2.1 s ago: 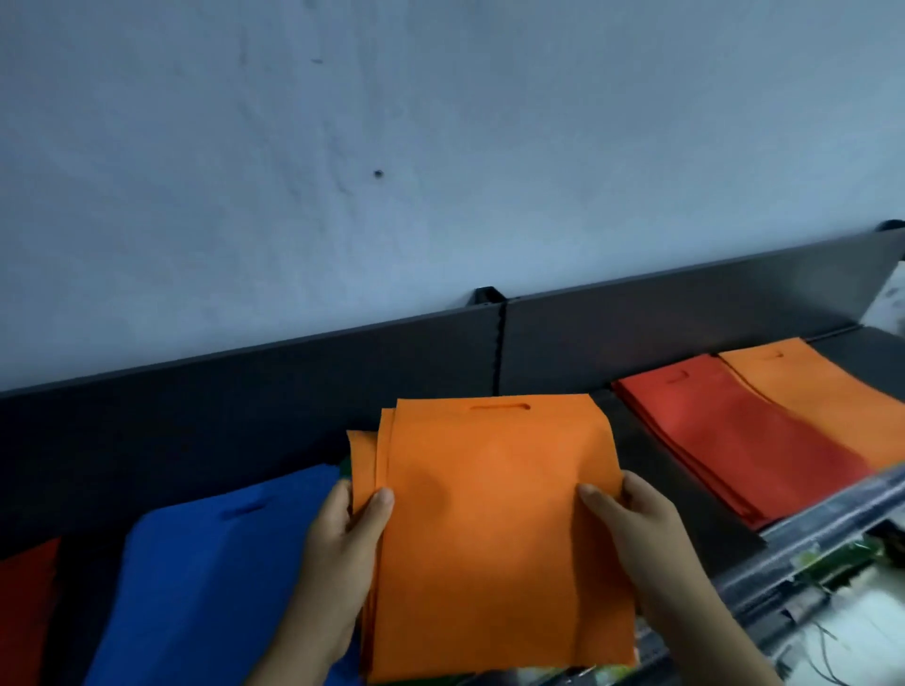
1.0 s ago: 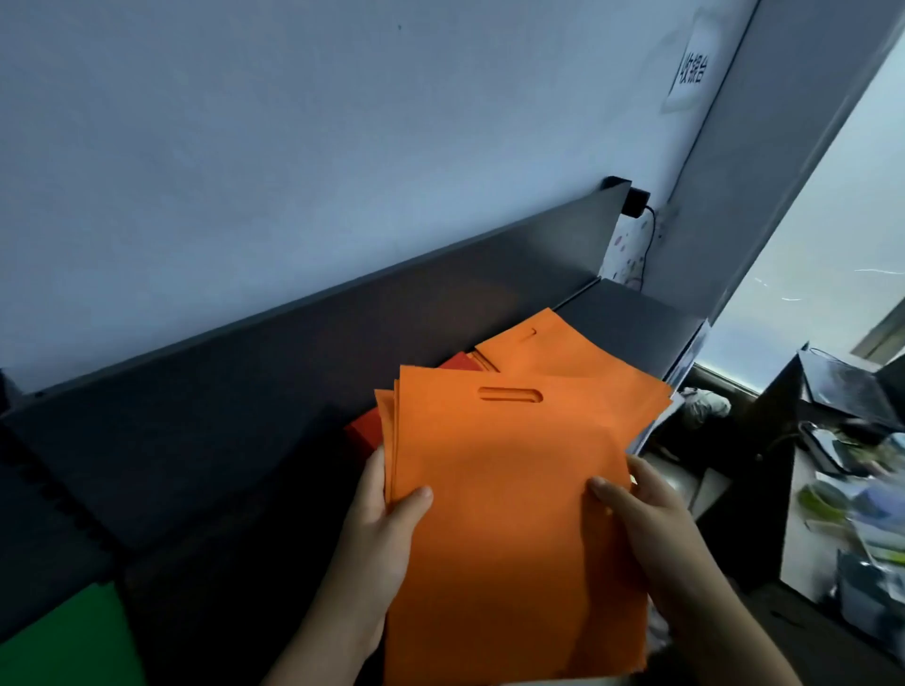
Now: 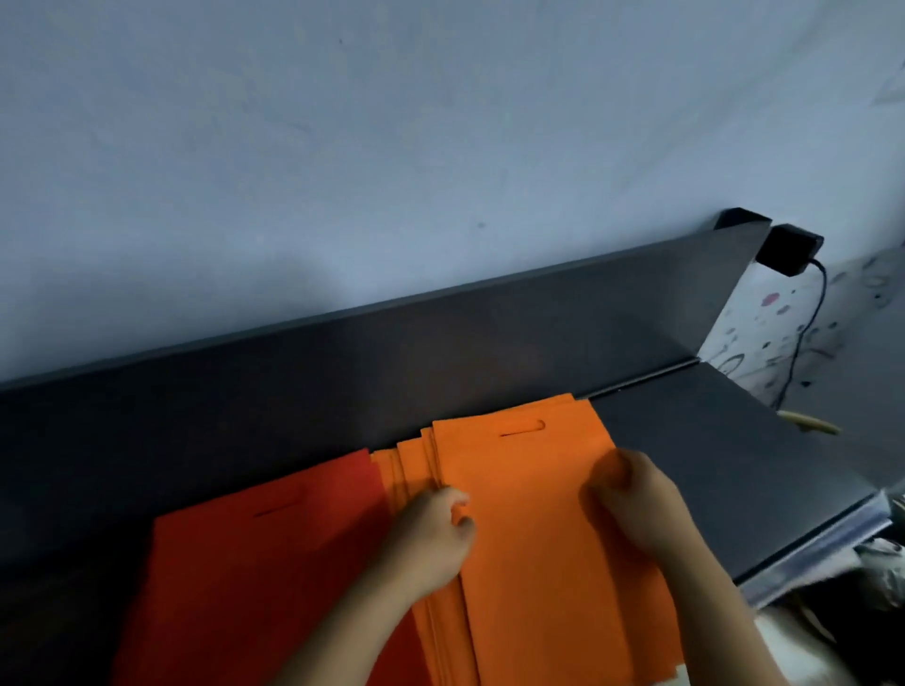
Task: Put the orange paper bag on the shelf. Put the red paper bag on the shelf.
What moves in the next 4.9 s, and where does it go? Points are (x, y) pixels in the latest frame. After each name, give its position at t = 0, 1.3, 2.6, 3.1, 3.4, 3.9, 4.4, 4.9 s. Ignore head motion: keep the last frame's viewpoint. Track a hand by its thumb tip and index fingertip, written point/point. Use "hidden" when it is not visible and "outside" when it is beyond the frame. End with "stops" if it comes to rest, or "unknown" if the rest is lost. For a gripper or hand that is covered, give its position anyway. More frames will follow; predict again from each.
stack of orange bags: (544, 545) hidden hidden hidden hidden hidden (539, 507) (539, 507)
right hand: (597, 489)/(618, 459) outside unknown

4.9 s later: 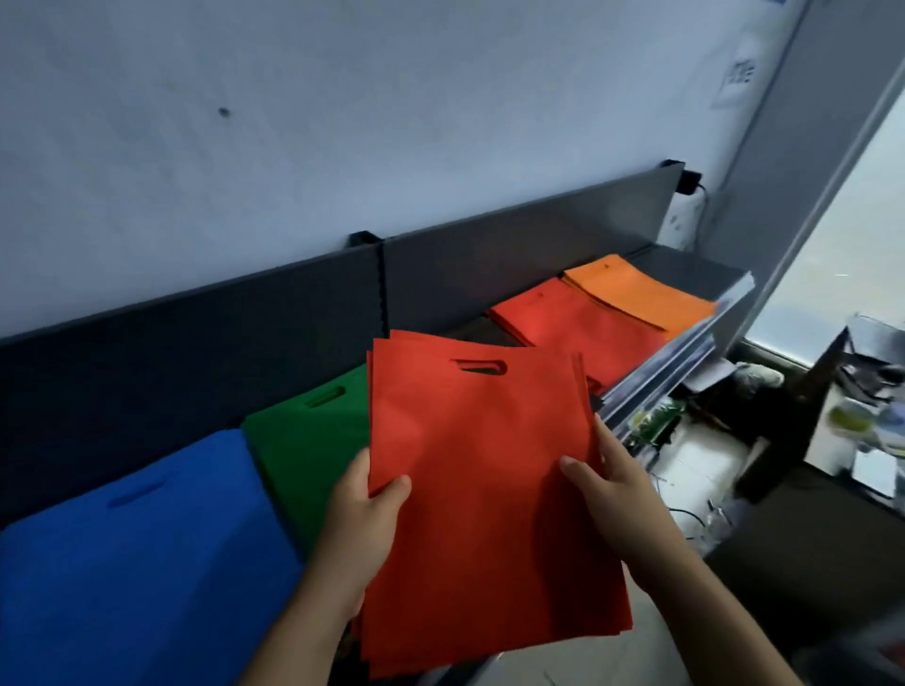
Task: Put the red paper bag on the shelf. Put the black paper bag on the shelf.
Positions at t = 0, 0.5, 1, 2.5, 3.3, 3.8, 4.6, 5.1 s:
stack of red bags: (488, 498) (640, 416) (611, 343) (556, 324) stops
left hand: (405, 476)/(412, 450) (577, 389)/(580, 366) (560, 327)/(556, 323) (465, 482)/(422, 493) outside outside outside outside
right hand: (561, 456)/(579, 406) (716, 418)/(715, 381) (664, 329)/(658, 305) (494, 384)/(491, 383) (157, 635)/(139, 648) outside outside outside

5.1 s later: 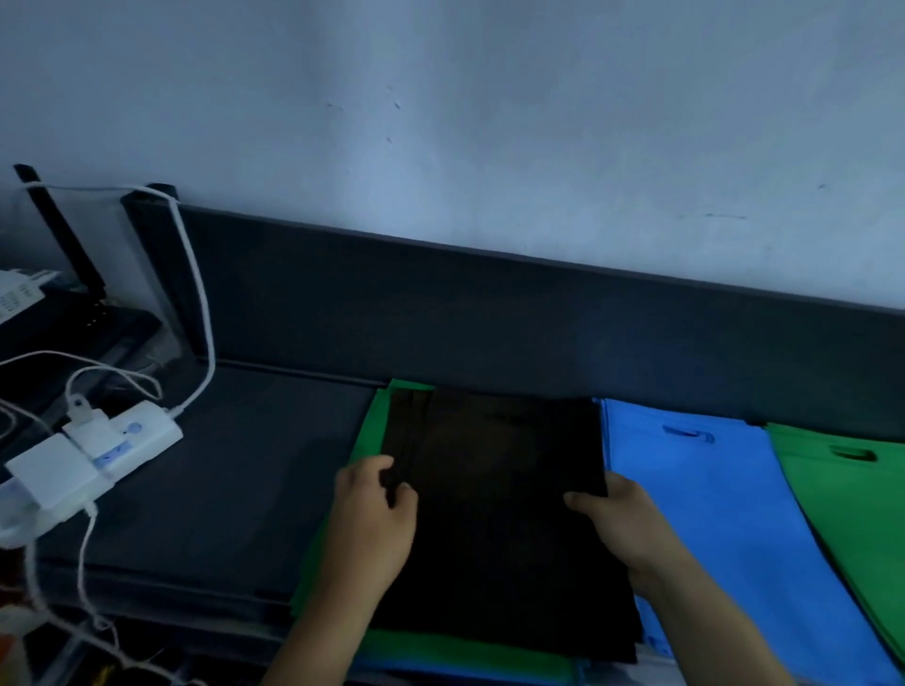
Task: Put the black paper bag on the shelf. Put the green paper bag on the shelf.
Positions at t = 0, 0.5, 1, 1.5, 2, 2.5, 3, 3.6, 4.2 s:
stack of black bags: (495, 521) (483, 533) (497, 512) (751, 574) outside outside outside outside outside
left hand: (404, 478)/(391, 452) (424, 467)/(427, 457) (440, 447)/(444, 421) (740, 509)/(735, 464) outside outside outside outside (724, 555)/(688, 529)
right hand: (571, 501)/(562, 490) (552, 508)/(551, 499) (586, 495)/(575, 476) outside outside outside outside outside (831, 520)/(833, 500)

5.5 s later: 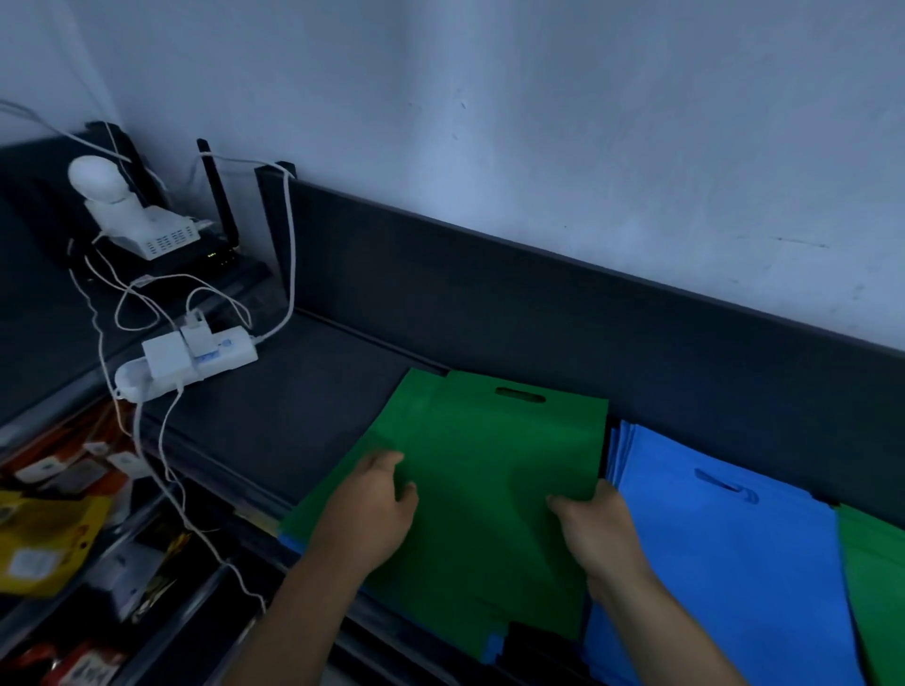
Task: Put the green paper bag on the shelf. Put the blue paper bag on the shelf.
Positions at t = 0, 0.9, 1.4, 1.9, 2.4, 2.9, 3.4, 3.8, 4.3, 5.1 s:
stack of green bags: (474, 502) (484, 503) (484, 522) (477, 548) (493, 497) (569, 575) outside outside outside outside
left hand: (411, 475)/(397, 443) (384, 476)/(377, 450) (390, 492)/(384, 462) (381, 490)/(379, 466) (382, 482)/(357, 455) (471, 586)/(501, 534) (783, 670)/(812, 616) outside outside outside
right hand: (551, 505)/(553, 494) (564, 511)/(572, 488) (540, 526)/(546, 504) (529, 540)/(533, 514) (568, 523)/(581, 466) (694, 638)/(700, 599) outside outside outside outside

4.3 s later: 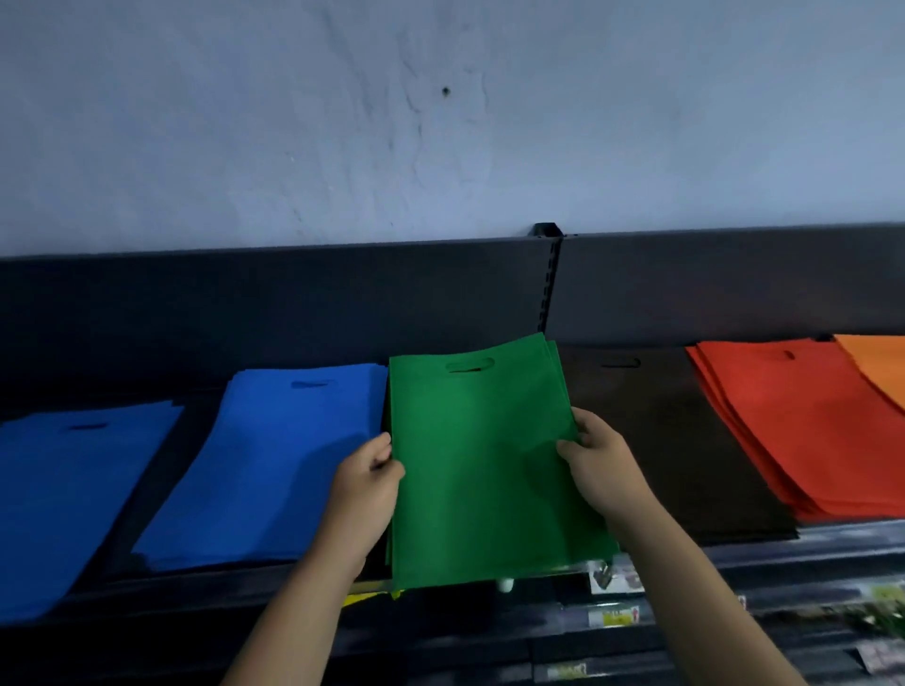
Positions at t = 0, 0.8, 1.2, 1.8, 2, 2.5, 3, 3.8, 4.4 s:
stack of green bags: (488, 464) (483, 449) (507, 436) stops
stack of blue bags: (68, 502) (68, 502) (68, 502) (68, 502) (166, 513) (167, 524) (173, 521) (320, 487) (319, 485)
left hand: (400, 463)/(392, 427) (383, 446)/(388, 418) (185, 464)/(203, 434) outside outside outside outside (218, 442)/(225, 450) (220, 438)/(221, 421)
right hand: (567, 444)/(553, 412) (542, 437)/(553, 413) (376, 445)/(386, 421) (73, 489)/(104, 492) (102, 486)/(120, 494) (83, 489)/(100, 483) (78, 471)/(85, 442) (321, 468)/(368, 441) (314, 435)/(338, 393)

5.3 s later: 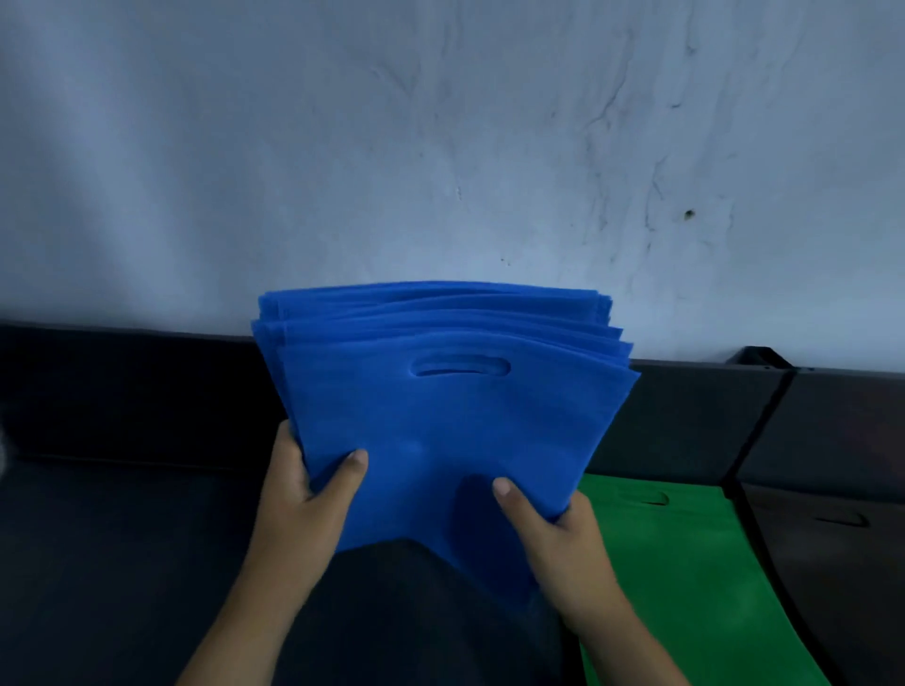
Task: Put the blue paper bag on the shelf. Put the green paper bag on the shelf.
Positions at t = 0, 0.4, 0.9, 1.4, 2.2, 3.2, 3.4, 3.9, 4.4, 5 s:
stack of green bags: (686, 580) (686, 580) (686, 580) (686, 580) (686, 580) (625, 583) (617, 564) (615, 490) (617, 540) (624, 567)
stack of blue bags: (445, 446) (454, 521) (460, 497) (465, 513) (422, 582) (467, 577) stops
thick stack of blue bags: (441, 300) (427, 401) (456, 406) (460, 403) hidden hidden hidden hidden hidden hidden
thick stack of green bags: hidden hidden hidden hidden hidden hidden hidden (702, 392) (671, 428) hidden
left hand: (362, 455)/(339, 409) (389, 483)/(366, 446) (389, 485)/(372, 444) (397, 480)/(379, 434) (367, 548)/(344, 531) (637, 568)/(628, 551) (656, 542)/(619, 509) (643, 507)/(593, 450) (638, 509)/(591, 505) (594, 527)/(588, 523)
right hand: (502, 488)/(496, 477) (511, 486)/(510, 484) (528, 500)/(523, 485) (519, 503)/(522, 481) (543, 548)/(550, 516) (718, 584)/(719, 566) (737, 531)/(745, 490) (770, 506)/(767, 474) (740, 533)/(724, 512) (732, 529)/(731, 526)

